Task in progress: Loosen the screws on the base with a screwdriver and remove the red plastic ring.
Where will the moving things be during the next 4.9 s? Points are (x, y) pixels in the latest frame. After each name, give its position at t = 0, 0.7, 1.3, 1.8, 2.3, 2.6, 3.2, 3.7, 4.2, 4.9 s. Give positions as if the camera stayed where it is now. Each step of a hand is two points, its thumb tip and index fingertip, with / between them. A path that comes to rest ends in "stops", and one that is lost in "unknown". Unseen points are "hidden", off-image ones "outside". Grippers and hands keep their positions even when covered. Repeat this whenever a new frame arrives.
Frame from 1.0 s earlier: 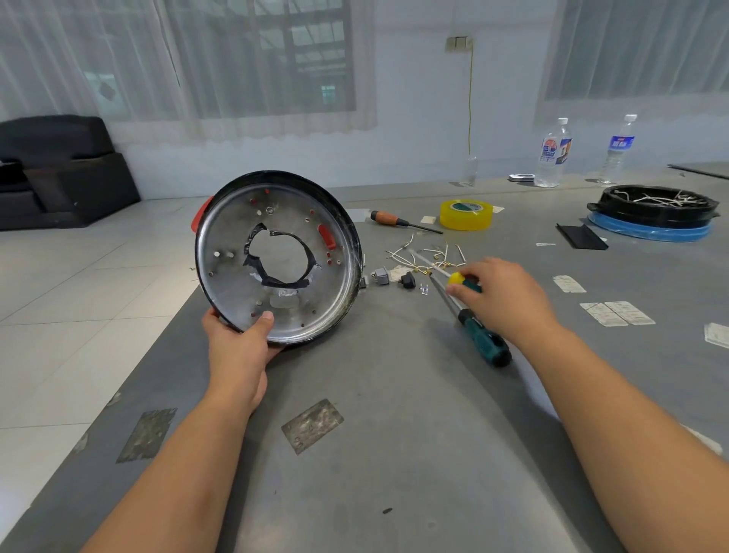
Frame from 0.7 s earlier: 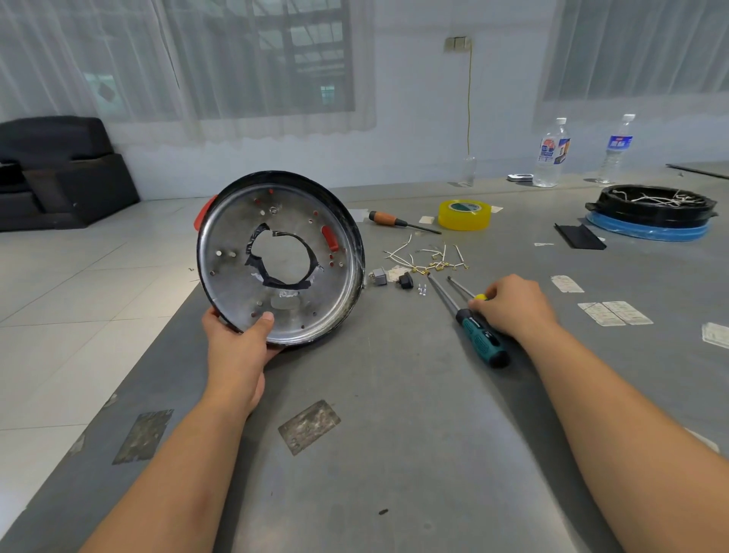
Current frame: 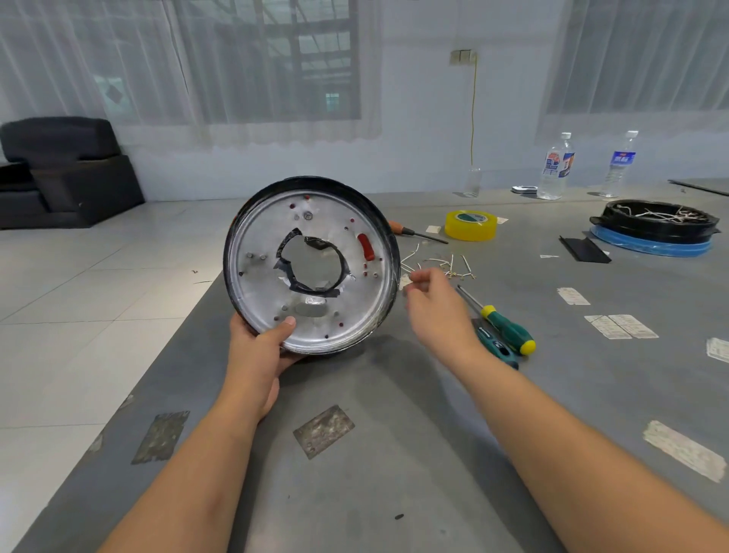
round metal base with black rim: (312, 266) (346, 288) (370, 312) (395, 321) (383, 290) (379, 349) (391, 384) (391, 380) (386, 365) (385, 359)
red plastic ring: (234, 230) (247, 264) (224, 282) (201, 381) (167, 415) (167, 415) (167, 415) (200, 391) (201, 381) (202, 380)
left hand: (293, 322)/(269, 301) (243, 287)/(266, 288) (234, 308)/(228, 277) (224, 430)/(234, 405) (293, 310)/(303, 301) (279, 295)/(296, 315) (347, 396)/(321, 346) (283, 392)/(272, 362) (258, 399)/(251, 382) (263, 413)/(267, 371)
right hand: (412, 291)/(407, 278) (408, 308)/(396, 307) (436, 327)/(429, 321) (458, 329)/(459, 319) (455, 309)/(462, 279) (470, 362)/(453, 336) (461, 453)/(438, 367) (442, 443)/(426, 360) (389, 434)/(378, 362) (381, 406)/(375, 347)

